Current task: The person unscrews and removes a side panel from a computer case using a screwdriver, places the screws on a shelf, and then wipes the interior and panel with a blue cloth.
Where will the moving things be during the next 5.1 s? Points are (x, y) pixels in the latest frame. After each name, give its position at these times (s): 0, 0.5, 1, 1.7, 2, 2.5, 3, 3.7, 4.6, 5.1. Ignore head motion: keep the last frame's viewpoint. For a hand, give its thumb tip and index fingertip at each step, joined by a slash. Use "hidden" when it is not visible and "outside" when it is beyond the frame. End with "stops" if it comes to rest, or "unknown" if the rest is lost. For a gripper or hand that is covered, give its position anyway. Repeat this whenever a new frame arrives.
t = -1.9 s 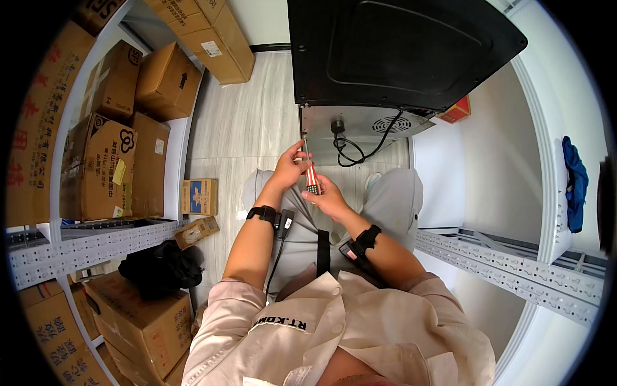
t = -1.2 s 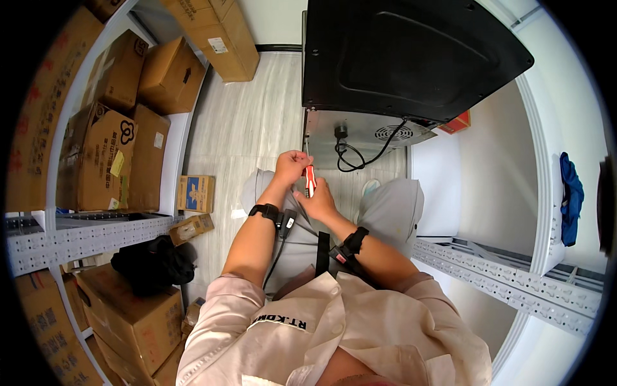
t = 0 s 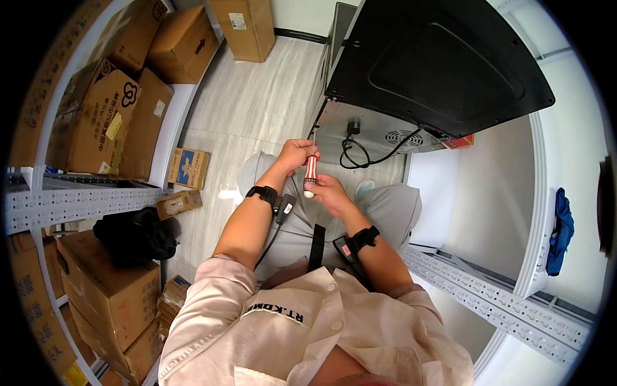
red and white striped screwdriver: (311, 164) (314, 164) (313, 165) (313, 165) (314, 165) (312, 166) (318, 166) (318, 166) (319, 170) (327, 185)
left hand: (316, 147)/(315, 145) (319, 148)/(316, 148) (319, 147)/(320, 148) (315, 146)/(318, 144) (319, 145)/(316, 139) (315, 144)/(315, 139) (317, 139)/(315, 135) (315, 132)/(317, 135) (311, 136)/(313, 138) (301, 146)/(306, 145)
right hand: (307, 183)/(306, 181) (301, 180)/(308, 178) (304, 184)/(307, 182) (307, 184)/(306, 179) (301, 184)/(307, 182) (307, 185)/(305, 180) (304, 182)/(315, 177) (314, 182)/(318, 171) (319, 187)/(320, 177) (332, 211)/(330, 187)

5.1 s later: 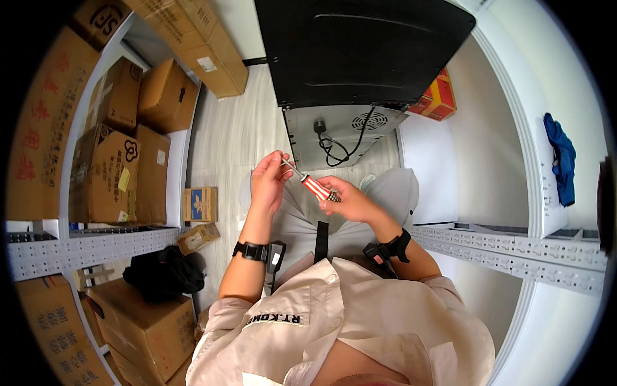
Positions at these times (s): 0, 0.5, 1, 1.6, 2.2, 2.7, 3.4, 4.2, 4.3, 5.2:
red and white striped screwdriver: (309, 182) (332, 193) hidden hidden (356, 214) (333, 204) (333, 203) (326, 206) (325, 206) hidden
small metal screw: hidden hidden (409, 203) (425, 211) hidden hidden hidden hidden hidden hidden
left hand: (277, 155)/(282, 153) (305, 143)/(317, 141) (402, 205)/(402, 201) (406, 211)/(406, 209) (387, 190)/(385, 189) (359, 174)/(359, 175) (355, 172)/(355, 173) (348, 172)/(347, 173) (346, 173)/(346, 174) unknown
right hand: (320, 204)/(315, 184) (333, 222)/(331, 193) (421, 213)/(422, 197) (429, 213)/(431, 209) (556, 192)/(555, 191) (550, 196)/(549, 194) (562, 195)/(561, 190) (544, 206)/(545, 206) (547, 207)/(546, 206) (546, 202)/(545, 201)

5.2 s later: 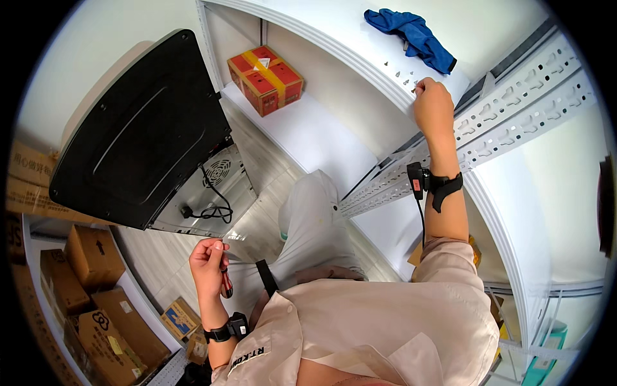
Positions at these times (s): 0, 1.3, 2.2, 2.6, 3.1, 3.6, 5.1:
red and white striped screwdriver: hidden (229, 271) (245, 247) (249, 236) (260, 205) (260, 200) (260, 199)
right hand: (422, 89)/(421, 89) (380, 146)/(382, 141) (262, 265)/(256, 259) (259, 257)/(257, 248) (266, 210)/(263, 213) (267, 208)/(265, 208) (267, 205)/(265, 204)

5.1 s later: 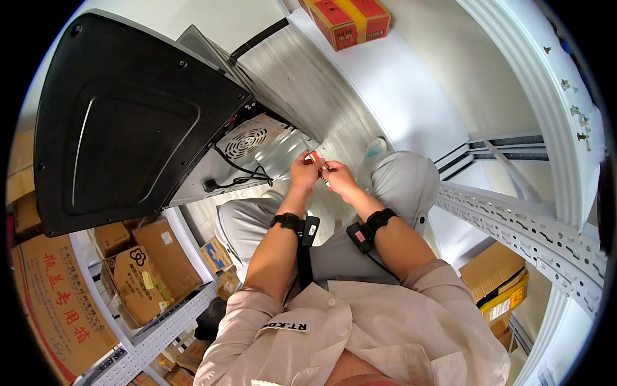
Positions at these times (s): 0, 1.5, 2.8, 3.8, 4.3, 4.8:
right hand: (321, 169)/(321, 166) (323, 171)/(334, 163) (323, 174)/(334, 167) (324, 167)/(326, 176) (326, 166)/(325, 171) (325, 171)/(336, 163)

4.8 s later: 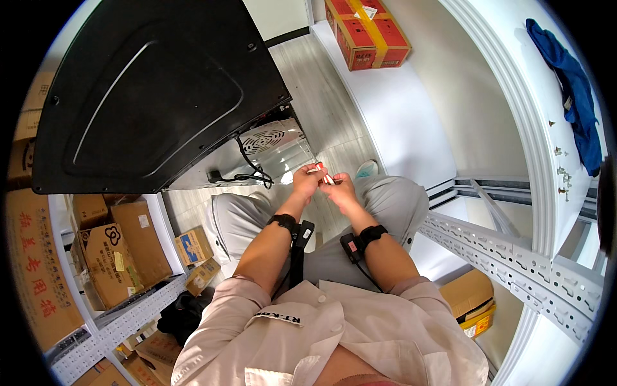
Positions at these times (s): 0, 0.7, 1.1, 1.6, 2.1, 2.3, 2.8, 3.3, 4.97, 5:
red and white striped screwdriver: (323, 173) (324, 172) (322, 176) (319, 170) (319, 175) (317, 180) (321, 196) hidden hidden hidden
small metal screw: hidden hidden hidden hidden hidden hidden (328, 146) (399, 271) hidden hidden
left hand: (324, 170)/(317, 165) (326, 165)/(317, 162) (318, 164)/(314, 159) (305, 143)/(305, 144) (307, 146)/(309, 147) (308, 147)/(310, 148) (327, 153)/(331, 147) (395, 274)/(402, 264) (449, 218)/(451, 212) (448, 217)/(450, 210)
right hand: (321, 184)/(331, 178) (322, 180)/(331, 176) (325, 178)/(323, 185) (319, 183)/(326, 179) (318, 191)/(323, 184) (314, 198)/(317, 188) (321, 214)/(320, 193) (405, 278)/(404, 272) (560, 213)/(564, 211) (561, 212)/(564, 211)

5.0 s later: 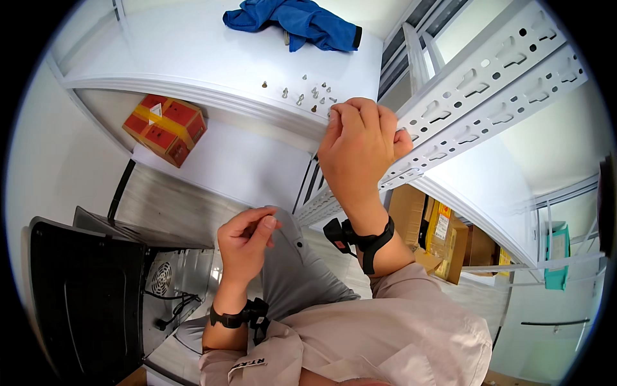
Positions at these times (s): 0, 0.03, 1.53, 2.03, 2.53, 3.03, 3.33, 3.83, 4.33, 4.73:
red and white striped screwdriver: hidden hidden (226, 338) (213, 340) (214, 326) stops
left hand: (271, 218)/(273, 211) (270, 218)/(272, 211) (205, 333)/(200, 323) (205, 336)/(200, 330) (205, 322)/(188, 318) (202, 324)/(185, 320) (202, 322)/(184, 319) (202, 315)/(191, 315) (201, 314)/(194, 316) (205, 315)/(198, 316)
right hand: (340, 115)/(340, 111) (340, 114)/(340, 111) (233, 346)/(221, 337) (222, 351)/(216, 342) (224, 334)/(217, 328) (223, 332)/(214, 323) (222, 331)/(213, 322) (221, 332)/(215, 323) (218, 331)/(219, 325) (216, 330)/(217, 327)

